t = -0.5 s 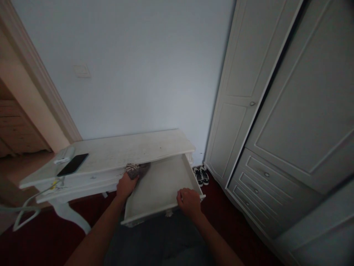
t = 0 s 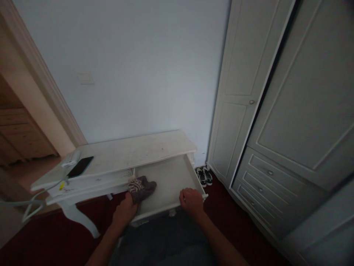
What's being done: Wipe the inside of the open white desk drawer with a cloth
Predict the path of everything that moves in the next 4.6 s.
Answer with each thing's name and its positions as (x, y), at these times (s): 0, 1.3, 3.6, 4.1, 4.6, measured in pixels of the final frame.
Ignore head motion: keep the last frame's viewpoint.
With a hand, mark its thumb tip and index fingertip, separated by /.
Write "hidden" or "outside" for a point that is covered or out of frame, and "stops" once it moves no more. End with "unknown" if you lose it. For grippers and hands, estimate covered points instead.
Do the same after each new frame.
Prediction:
grey-brown patterned cloth: (140, 188) (137, 179) hidden (140, 176) (140, 177)
left hand: (137, 198)/(133, 196) (139, 185)/(130, 193) unknown

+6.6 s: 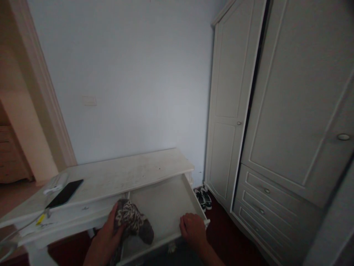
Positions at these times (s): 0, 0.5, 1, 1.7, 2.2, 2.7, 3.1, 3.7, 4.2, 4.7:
grey-brown patterned cloth: (131, 220) (136, 202) (126, 242) (168, 247) (174, 238) (165, 228) (157, 230) (147, 241) (163, 239) (163, 237)
left hand: (121, 219)/(115, 203) (136, 202)/(129, 200) (114, 253)/(117, 242) (161, 249)/(161, 245) (179, 241)/(175, 242) (170, 226)/(172, 227) (156, 238)/(161, 229) (139, 221)/(140, 225) (146, 237)/(150, 231) (140, 243)/(148, 230)
right hand: (183, 218)/(183, 224) (182, 217)/(183, 224) (182, 218)/(183, 225) (182, 217)/(183, 225) (182, 215)/(183, 223) (158, 244)/(161, 218) outside/(150, 233) outside/(145, 244) (171, 255)/(167, 230) outside/(146, 229)

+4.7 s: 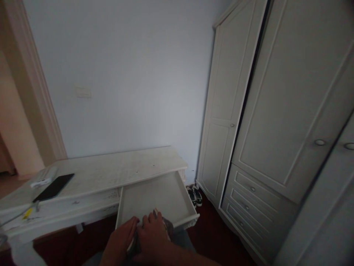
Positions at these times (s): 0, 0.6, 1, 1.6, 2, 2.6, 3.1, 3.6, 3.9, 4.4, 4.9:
grey-brown patterned cloth: (154, 231) (172, 227) (151, 234) (179, 222) (175, 183) (183, 203) (175, 178) (186, 204) (173, 218) (160, 224) (149, 228)
left hand: (131, 237)/(139, 225) (140, 235)/(142, 228) (131, 237)/(139, 227) (146, 232)/(141, 242) (147, 240)/(142, 241) (148, 239)/(141, 241) (149, 239)/(141, 240) (148, 240)/(141, 240) (148, 239)/(142, 237) (146, 242)/(146, 216) (146, 246)/(148, 213)
right hand: outside/(137, 224) (173, 238)/(175, 219) (142, 254)/(145, 232) (181, 231)/(181, 214) (177, 182)/(179, 178) (183, 201)/(186, 196) (176, 173)/(179, 171) (184, 201)/(186, 198) (175, 223)/(174, 212) (164, 232)/(165, 216) (146, 244)/(151, 221)

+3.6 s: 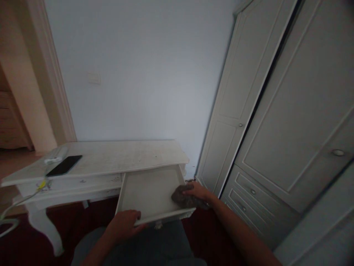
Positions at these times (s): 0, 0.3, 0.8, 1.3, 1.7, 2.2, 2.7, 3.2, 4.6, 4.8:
grey-brown patterned cloth: (185, 197) (170, 208) (158, 211) (148, 213) (167, 210) (149, 213) (168, 205) (144, 223) (120, 213) (125, 212)
left hand: (146, 223)/(139, 222) (146, 223)/(140, 220) (144, 225)/(146, 202) (144, 229)/(148, 200) (146, 217)/(145, 210) (145, 213)/(145, 204) (144, 211)/(144, 200) (140, 208)/(145, 202) (105, 212)/(114, 209) (110, 214)/(116, 207)
right hand: (183, 193)/(184, 191) (172, 213)/(173, 202) (161, 219)/(163, 205) (144, 226)/(149, 207) (170, 213)/(172, 204) (146, 231)/(152, 209) (169, 219)/(167, 201) (136, 241)/(139, 212) (102, 244)/(103, 225) (109, 247)/(110, 227)

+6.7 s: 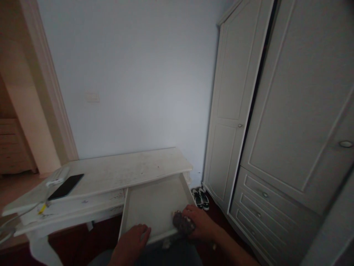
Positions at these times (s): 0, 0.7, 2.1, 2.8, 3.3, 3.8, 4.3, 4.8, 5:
grey-brown patterned cloth: (184, 224) (154, 238) (182, 225) (139, 241) (165, 239) (138, 190) (128, 198) (131, 214) (128, 212)
left hand: (149, 230)/(149, 231) (146, 226)/(149, 218) (145, 229)/(148, 227) (134, 222)/(142, 223) (164, 256)/(168, 224) (138, 194)/(136, 189) (123, 199)/(124, 188) (131, 231)/(128, 209) (128, 220)/(127, 204)
right hand: (185, 238)/(181, 221) (155, 257)/(153, 228) (185, 242)/(180, 221) outside/(128, 229) (175, 254)/(166, 223) (177, 246)/(173, 222) (176, 244)/(174, 223) stops

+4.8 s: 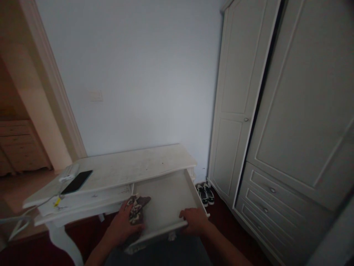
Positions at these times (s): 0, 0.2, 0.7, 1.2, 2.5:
grey-brown patterned cloth: (138, 208) (136, 207) (136, 197) (131, 214) (172, 185)
left hand: (139, 224)/(135, 204) (135, 214)/(134, 199) (136, 194)/(135, 186) (131, 212)/(128, 204) (180, 189)/(181, 180)
right hand: (182, 236)/(180, 218) (182, 236)/(180, 218) (181, 235)/(180, 218) (181, 234)/(181, 220) (185, 240)/(187, 237)

